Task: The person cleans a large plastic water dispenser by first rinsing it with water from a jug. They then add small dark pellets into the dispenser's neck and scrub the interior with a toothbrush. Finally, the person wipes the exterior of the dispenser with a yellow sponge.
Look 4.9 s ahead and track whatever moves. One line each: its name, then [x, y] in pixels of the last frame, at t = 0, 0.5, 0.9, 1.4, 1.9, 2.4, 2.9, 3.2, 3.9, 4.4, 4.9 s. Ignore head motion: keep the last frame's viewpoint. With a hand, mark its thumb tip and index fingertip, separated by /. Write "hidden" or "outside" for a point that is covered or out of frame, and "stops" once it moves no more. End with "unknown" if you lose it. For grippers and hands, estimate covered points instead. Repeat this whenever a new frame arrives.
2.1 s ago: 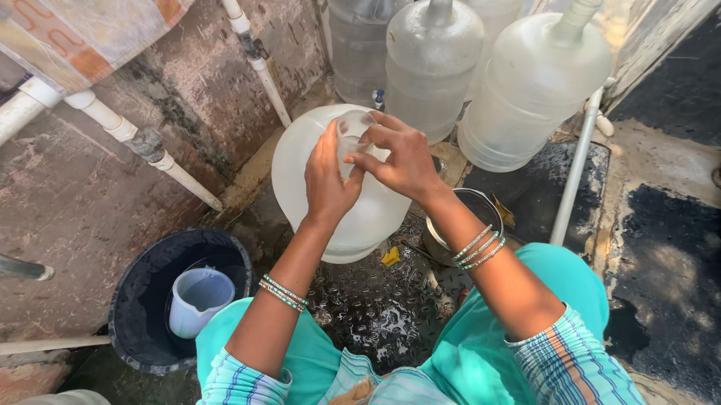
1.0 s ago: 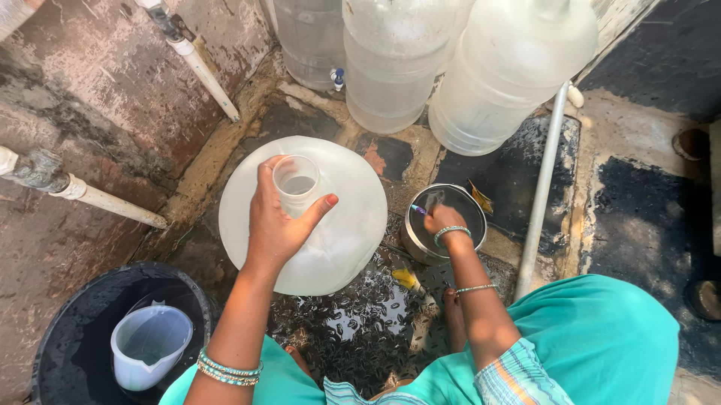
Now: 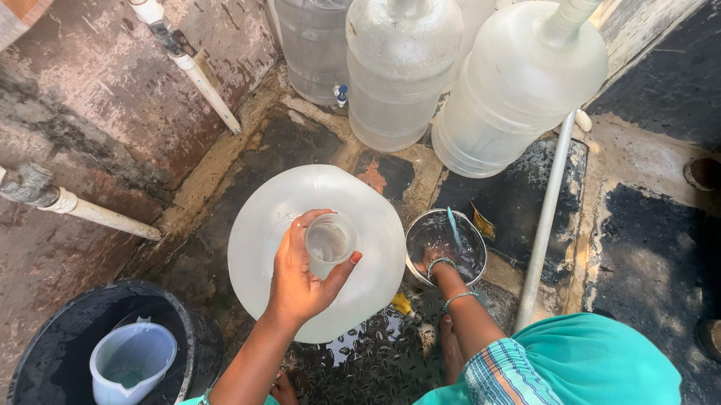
large translucent plastic water jug: [317, 251] [305, 252] [316, 249] [337, 231] [356, 228] [356, 230] [355, 236] [353, 236] stops
handful of small dark pellets: hidden hidden [429, 248] [441, 240] [503, 195] [495, 172] [497, 179] [497, 182] [497, 199] stops
left hand: [358, 255]/[327, 212] [343, 256]/[309, 216] [357, 253]/[326, 211] [388, 217]/[359, 175] [438, 202]/[420, 158] [454, 209]/[444, 166] [459, 219]/[449, 177] [462, 224]/[457, 182] [473, 227]/[462, 186] stops
right hand: [409, 270]/[425, 241] [409, 272]/[419, 258] [427, 220]/[417, 224] [449, 215]/[442, 214] [525, 177]/[519, 171] [533, 153]/[519, 149] [537, 156]/[514, 157] [535, 160]/[513, 165] [522, 184]/[514, 184] [547, 184]/[512, 188] [554, 183]/[497, 186]

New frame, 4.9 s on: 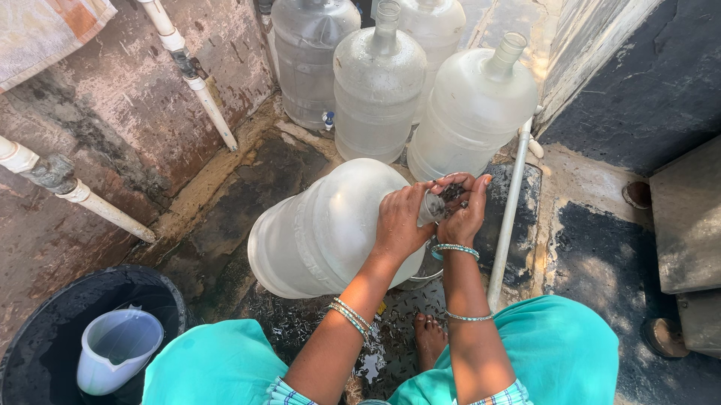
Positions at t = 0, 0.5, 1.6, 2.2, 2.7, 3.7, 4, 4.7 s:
large translucent plastic water jug: [332, 231] [339, 232] [293, 221] [294, 224] [295, 225] [345, 223] [345, 227] [337, 228]
handful of small dark pellets: hidden hidden hidden [401, 255] [403, 247] [443, 211] [430, 165] [402, 175]
left hand: [433, 223]/[428, 185] [416, 218]/[405, 181] [307, 218]/[287, 183] [308, 213]/[288, 180] [310, 213]/[289, 179] [386, 206]/[374, 166] [390, 205]/[377, 165] [402, 206]/[386, 168]
right hand: [495, 178]/[453, 183] [478, 169]/[463, 173] [392, 277]/[405, 256] [393, 255]/[388, 238] [412, 224]/[400, 223] [457, 193]/[453, 194] [451, 144]/[441, 146] [451, 138]/[407, 154]

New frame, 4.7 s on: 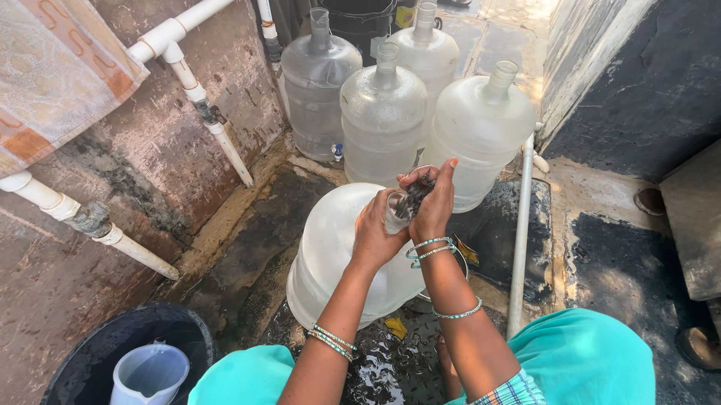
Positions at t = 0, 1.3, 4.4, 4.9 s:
large translucent plastic water jug: [355, 253] [348, 246] hidden [306, 253]
left hand: [416, 228]/[397, 193] [397, 231]/[372, 195] unknown
right hand: [457, 161]/[416, 178] [455, 177]/[447, 199] [401, 376]/[400, 373] [401, 329]/[399, 326]

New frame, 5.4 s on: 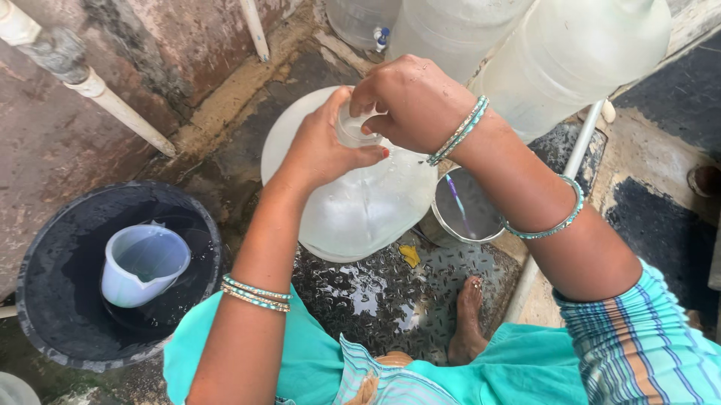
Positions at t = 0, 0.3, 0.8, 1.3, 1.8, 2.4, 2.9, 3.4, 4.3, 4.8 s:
large translucent plastic water jug: [348, 174] [348, 175] [348, 172] [349, 178] [350, 181] [351, 183] [354, 178] [365, 186] stops
purple and teal toothbrush: [458, 204] [458, 204] [447, 193] [504, 71] [435, 146] [442, 30] [496, 49] [393, 147] [388, 159] [531, 114]
left hand: [387, 157]/[365, 98] [388, 156]/[365, 93] [387, 154]/[367, 108] [386, 154]/[368, 114] [383, 152]/[364, 110] [386, 155]/[369, 110] [391, 162]/[376, 120] [393, 201]/[399, 152] [389, 206]/[402, 149] [383, 200]/[398, 156]
right hand: [368, 127]/[354, 112] [366, 107]/[356, 104] [429, 201]/[445, 192] [493, 69]/[496, 64] [416, 164]/[420, 149] [428, 58]/[421, 42] [542, 22]/[518, 34] [383, 118]/[406, 138] [378, 126]/[385, 126] [623, 7]/[574, 52]

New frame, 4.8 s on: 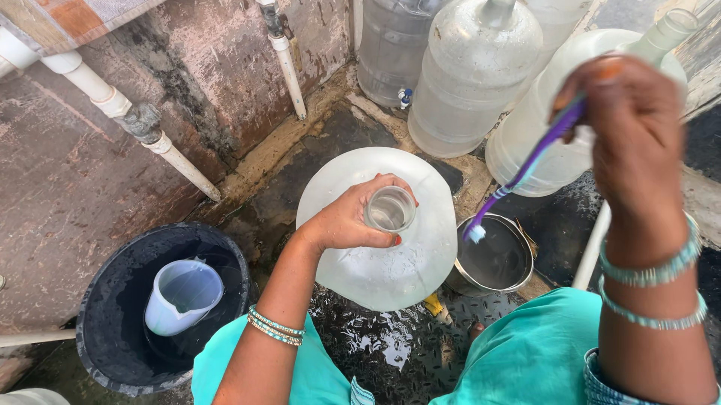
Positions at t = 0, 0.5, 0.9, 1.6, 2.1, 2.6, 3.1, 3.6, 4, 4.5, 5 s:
purple and teal toothbrush: [527, 169] [495, 181] [482, 232] [417, 209] [404, 209] [397, 204] [394, 199] [388, 198] [407, 187] [401, 189] [393, 201]
left hand: [395, 245]/[409, 205] [380, 232]/[399, 192] [372, 229]/[395, 190] [389, 246]/[416, 196] [390, 249]/[415, 191] [390, 245]/[412, 184] [391, 242]/[410, 181] [390, 240]/[409, 180] [390, 240]/[411, 183] [389, 240]/[410, 184] [388, 243]/[408, 193]
right hand: [596, 80]/[561, 115] [512, 133]/[515, 152] [475, 215]/[487, 218] [418, 182]/[421, 177] [399, 181]/[403, 187] [402, 170]/[407, 178] [400, 163]/[401, 172] [392, 161]/[395, 174] [423, 154]/[413, 153] [415, 158]/[408, 162] [396, 180]/[389, 168]

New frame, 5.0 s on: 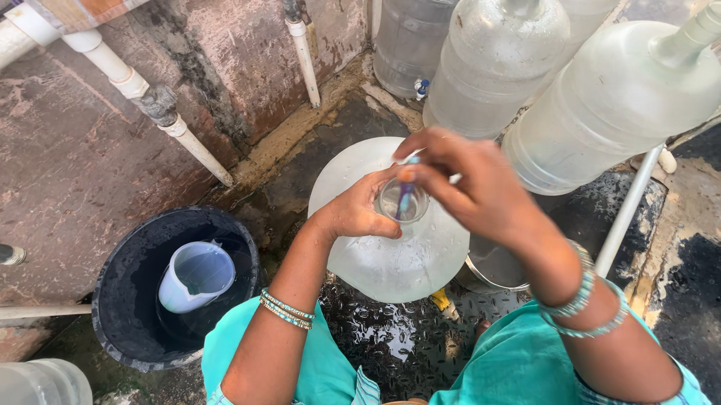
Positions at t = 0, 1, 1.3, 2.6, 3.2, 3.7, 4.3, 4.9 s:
large translucent plastic water jug: [390, 219] [394, 224] [389, 216] [396, 217] [398, 220] [401, 222] stops
purple and teal toothbrush: [407, 191] [428, 200] [407, 190] [426, 187] [409, 204] [416, 201] [414, 204] [421, 222]
left hand: [399, 235]/[421, 185] [413, 244]/[431, 183] [424, 222]/[415, 166] [422, 232]/[428, 179] [422, 236]/[432, 189] [419, 243]/[431, 198] [419, 244]/[429, 202] [424, 254]/[430, 214]
right hand: [411, 170]/[404, 157] [419, 168]/[422, 172] [407, 167]/[408, 170] [439, 153]/[434, 151] [405, 169]/[408, 171] [410, 169]/[414, 172] [404, 169]/[409, 173] [399, 190]/[402, 190]

